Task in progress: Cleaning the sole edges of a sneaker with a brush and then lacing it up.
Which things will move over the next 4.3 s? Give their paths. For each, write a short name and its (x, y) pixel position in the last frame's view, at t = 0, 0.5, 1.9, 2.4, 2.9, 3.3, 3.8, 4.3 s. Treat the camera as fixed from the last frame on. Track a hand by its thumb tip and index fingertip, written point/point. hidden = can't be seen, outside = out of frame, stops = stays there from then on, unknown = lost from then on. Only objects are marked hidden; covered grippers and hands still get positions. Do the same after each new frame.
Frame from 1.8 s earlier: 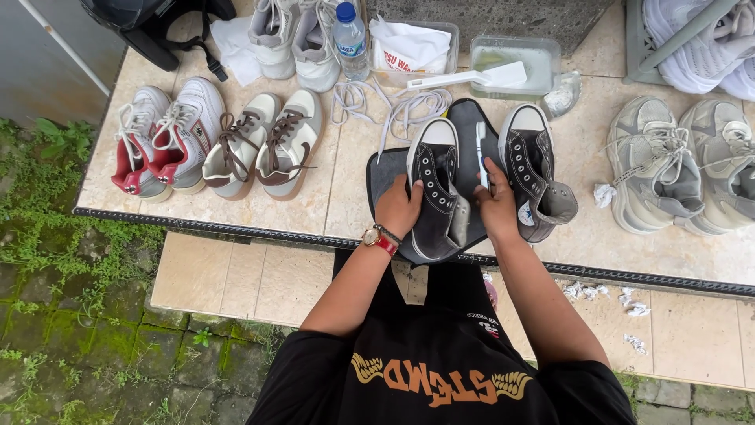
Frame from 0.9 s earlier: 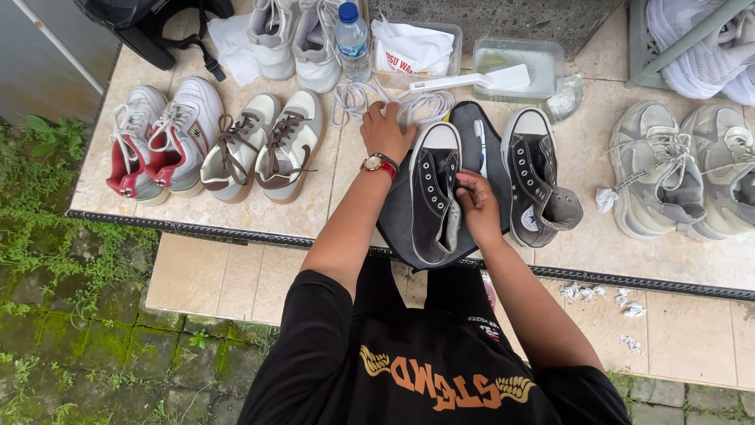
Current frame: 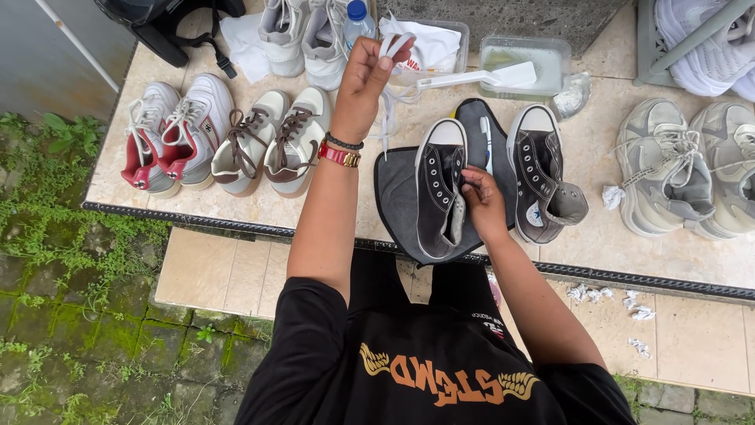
white shoelace: (392, 65) (461, 134) (484, 142) (481, 144) (476, 127) (472, 134) (466, 136) (466, 135)
left hand: (389, 60)/(385, 63) (456, 134)/(457, 130) (418, 117)/(424, 98) (479, 116)/(480, 111) (462, 142)/(465, 137) (446, 159)/(446, 154) (451, 163)/(447, 159) (449, 163)/(447, 163)
right hand: (464, 186)/(462, 173) (451, 157)/(485, 113) (510, 106)/(519, 110) (483, 100)/(493, 103) (474, 138)/(471, 138) (467, 154)/(470, 150) (459, 156)/(470, 152) (445, 162)/(473, 145)

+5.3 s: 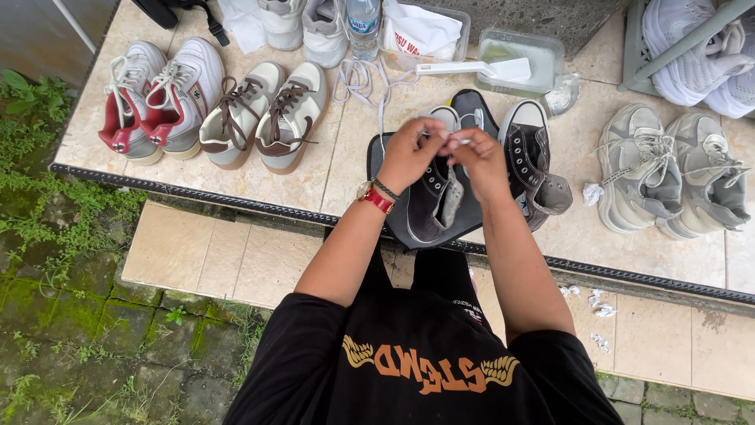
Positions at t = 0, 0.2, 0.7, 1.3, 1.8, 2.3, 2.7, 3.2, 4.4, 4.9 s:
white shoelace: (448, 139) (454, 129) (460, 135) (442, 120) (443, 117) (441, 117) (444, 116) (445, 114) (451, 116) (455, 135)
left hand: (442, 135)/(442, 127) (429, 111)/(435, 84) (445, 131)/(430, 97) (411, 127)/(416, 127) (411, 134)/(420, 126) (419, 139)/(413, 128) (422, 138)/(417, 126) (427, 140)/(416, 126) (437, 166)/(422, 126) (432, 155)/(426, 120)
right hand: (450, 144)/(451, 134) (455, 149)/(454, 130) (466, 110)/(452, 112) (435, 147)/(436, 136) (437, 151)/(439, 135) (436, 152)/(435, 134) (434, 149)/(435, 133) (437, 153)/(435, 131) (438, 147)/(440, 138) (464, 132)/(466, 117)

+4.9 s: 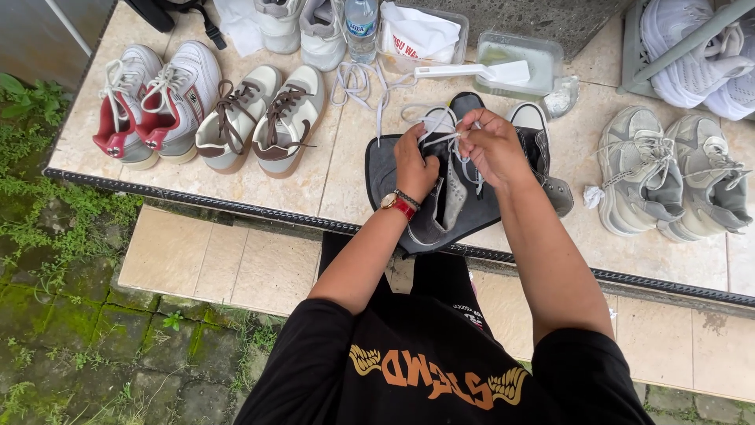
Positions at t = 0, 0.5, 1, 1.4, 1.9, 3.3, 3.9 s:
white shoelace: (452, 139) (427, 121) (443, 134) (442, 134) (456, 65) (420, 118) (416, 116)
left hand: (429, 159)/(423, 124) (440, 160)/(445, 135) (424, 147)/(432, 162) (422, 151)/(430, 166) (429, 161)/(434, 171) (428, 139)/(449, 126) (445, 143)/(450, 119)
right hand: (461, 137)/(463, 122) (443, 156)/(437, 147) (462, 136)/(461, 109) (438, 128)/(452, 114) (492, 16)/(494, 8) (441, 144)/(441, 139) (438, 142)/(440, 131)

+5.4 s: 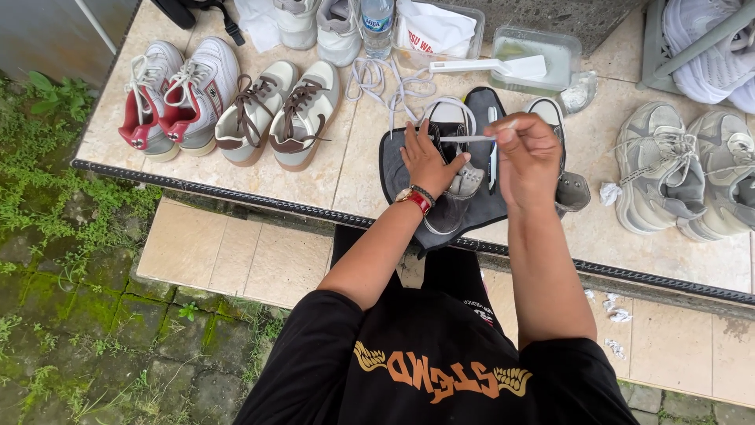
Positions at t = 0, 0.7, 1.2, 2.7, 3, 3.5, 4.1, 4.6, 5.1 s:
white shoelace: (448, 132) (455, 159) (455, 150) (487, 162) (470, 166) (451, 142) (455, 145) (457, 152) (456, 158)
left hand: (468, 156)/(426, 118) (470, 154)/(422, 117) (461, 161)/(426, 116) (471, 157)/(423, 116) (464, 153)/(422, 120) (418, 122)/(429, 101) (453, 90)/(442, 106) (451, 98)/(446, 102) (464, 98)/(460, 106)
right hand: (500, 129)/(504, 131) (490, 110)/(491, 110) (433, 151)/(455, 164) (506, 147)/(500, 158) (491, 164)/(489, 175) (471, 150)/(466, 152) (476, 155)/(475, 161) stops

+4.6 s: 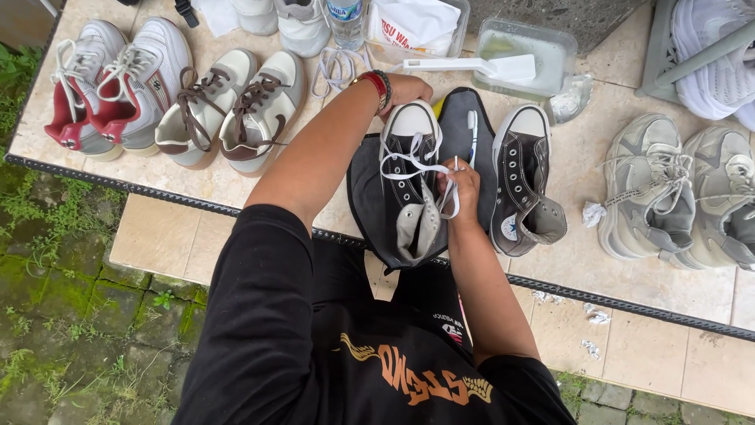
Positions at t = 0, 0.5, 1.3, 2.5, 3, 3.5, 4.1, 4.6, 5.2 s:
white shoelace: (425, 169) (424, 174) (427, 159) (446, 150) (463, 158) (449, 207) (427, 175) (425, 173) (427, 167)
left hand: (421, 107)/(415, 111) (432, 111)/(428, 119) (435, 107)/(439, 114) (440, 176)/(397, 123) (438, 176)/(393, 125) (433, 177)/(410, 152) (414, 176)/(397, 156) (415, 178)/(409, 151) (408, 172)/(401, 163)
right hand: (449, 173)/(444, 176) (448, 171)/(446, 174) (453, 169)/(446, 163) (480, 116)/(474, 122) (504, 117)/(496, 126) (472, 163)/(474, 174) (430, 171)/(433, 154) (429, 171)/(433, 142) (434, 148)/(437, 149)

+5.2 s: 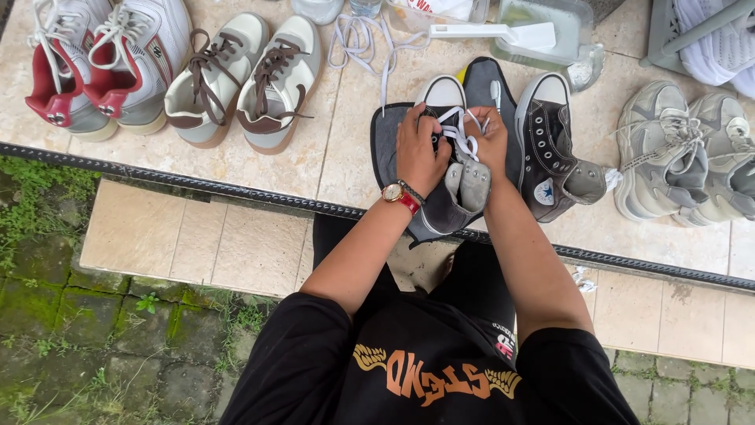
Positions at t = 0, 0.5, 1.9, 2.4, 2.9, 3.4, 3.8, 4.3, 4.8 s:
left hand: (443, 138)/(436, 129) (443, 137)/(445, 132) (457, 135)/(466, 132) (442, 141)/(441, 115) (444, 135)/(439, 123) (448, 128)/(452, 127) (453, 135)/(457, 133) (449, 125)/(453, 120) (447, 122)/(447, 120)
right hand: (465, 114)/(467, 115) (464, 130)/(468, 123) (455, 139)/(451, 122) (453, 131)/(455, 125) (456, 137)/(451, 134) (455, 134)/(460, 115) (453, 137)/(453, 126) (461, 127)/(458, 123) (456, 133)/(451, 127)

